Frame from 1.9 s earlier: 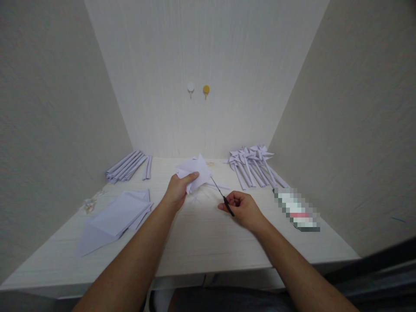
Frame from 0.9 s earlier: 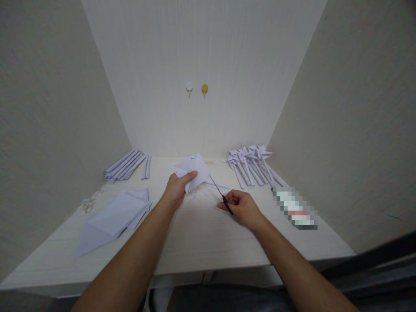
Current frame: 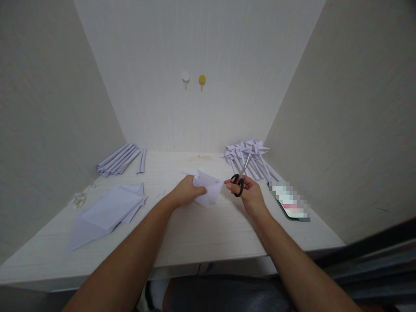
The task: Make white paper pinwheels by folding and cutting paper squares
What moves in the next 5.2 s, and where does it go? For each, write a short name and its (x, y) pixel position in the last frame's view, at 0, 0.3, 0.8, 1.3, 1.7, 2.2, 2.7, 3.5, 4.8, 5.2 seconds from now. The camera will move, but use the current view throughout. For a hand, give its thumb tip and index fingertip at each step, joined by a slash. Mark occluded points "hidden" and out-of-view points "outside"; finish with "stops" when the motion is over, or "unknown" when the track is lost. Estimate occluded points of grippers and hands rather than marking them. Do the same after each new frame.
small white paper square: (207, 187) (209, 194) (208, 187) (207, 179) (207, 181) (192, 169) (193, 168) (192, 168) (200, 177) (210, 193)
black-handled scissors: (242, 174) (233, 180) (235, 178) (237, 179) (235, 178) (224, 185) (218, 190) (218, 190) (240, 175) (235, 178)
left hand: (206, 193)/(208, 187) (209, 200)/(211, 195) (209, 181)/(204, 170) (214, 182)/(210, 178) (212, 183)/(209, 179) (197, 169)/(195, 165) (197, 169)/(195, 163) (196, 169)/(194, 163) (204, 179)/(203, 174) (210, 199)/(211, 193)
right hand: (226, 183)/(232, 182) (220, 192)/(229, 188) (223, 186)/(232, 185) (222, 184)/(231, 186) (221, 185)/(230, 186) (215, 192)/(222, 195) (211, 203)/(221, 200) (210, 203)/(221, 201) (224, 182)/(231, 183) (223, 188)/(232, 186)

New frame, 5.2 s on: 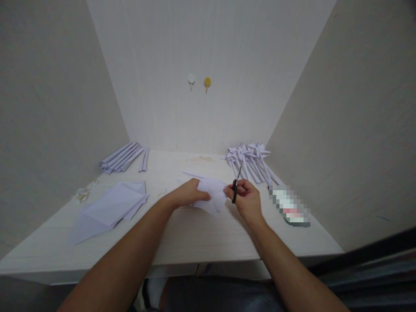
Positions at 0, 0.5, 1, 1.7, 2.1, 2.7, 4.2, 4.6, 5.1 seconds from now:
small white paper square: (211, 194) (216, 181) (210, 179) (192, 168) (192, 167) (192, 167) (209, 199) (208, 190) (208, 182)
black-handled scissors: (237, 180) (245, 178) (237, 180) (215, 192) (215, 192) (216, 193) (237, 181) stops
left hand: (211, 200)/(212, 194) (212, 185)/(212, 181) (216, 180)/(214, 174) (197, 167)/(194, 164) (197, 168)/(194, 164) (196, 167)/(194, 163) (208, 203)/(213, 194) (209, 191)/(208, 188) (214, 184)/(213, 178)
right hand: (224, 190)/(233, 188) (231, 184)/(239, 185) (223, 186)/(231, 188) (208, 204)/(217, 204) (207, 204)/(219, 204) (208, 203)/(221, 205) (222, 190)/(230, 188) stops

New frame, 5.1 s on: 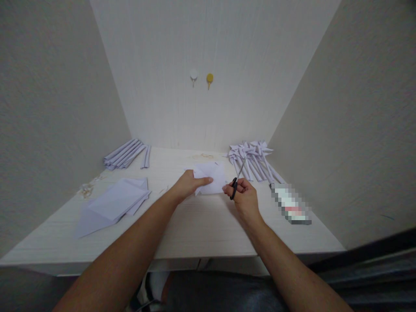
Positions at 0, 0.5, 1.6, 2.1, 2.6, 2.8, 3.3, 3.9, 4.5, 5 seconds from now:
small white paper square: (210, 179) (195, 164) (193, 164) (193, 163) (192, 163) (194, 166) (214, 246) outside outside outside
black-handled scissors: (237, 179) (223, 185) (218, 191) (218, 190) (217, 192) (220, 189) (244, 214) (251, 249) (241, 268) (242, 261)
left hand: (215, 181)/(215, 175) (200, 165)/(198, 161) (198, 165)/(196, 160) (197, 164)/(195, 161) (196, 164)/(194, 160) (197, 169)/(194, 165) (214, 250)/(212, 228) outside/(197, 292) (199, 303)/(205, 286) outside/(202, 249)
right hand: (223, 187)/(232, 186) (213, 193)/(220, 196) (208, 201)/(222, 203) (208, 201)/(223, 202) (208, 200)/(221, 203) (211, 197)/(222, 201) (225, 240)/(235, 225) (238, 291)/(227, 270) outside/(225, 293) outside/(234, 282)

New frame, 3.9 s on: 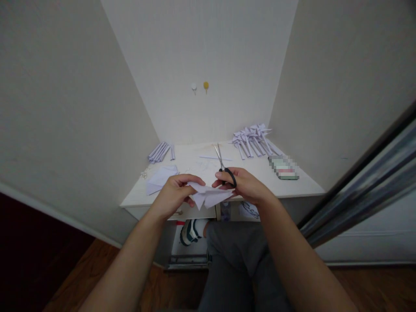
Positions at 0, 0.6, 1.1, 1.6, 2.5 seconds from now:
small white paper square: (209, 195) (213, 200) (215, 199) (214, 200) (215, 188)
black-handled scissors: (223, 167) (223, 180) (225, 179) (223, 182) (233, 175)
left hand: (201, 188)/(203, 184) (205, 190)/(208, 188) (206, 187)/(205, 174) (215, 190)/(210, 192) (217, 184)/(216, 184)
right hand: (214, 175)/(216, 181) (215, 190)/(218, 193) (218, 197)/(223, 190) (214, 198)/(222, 191) (218, 189)/(227, 185)

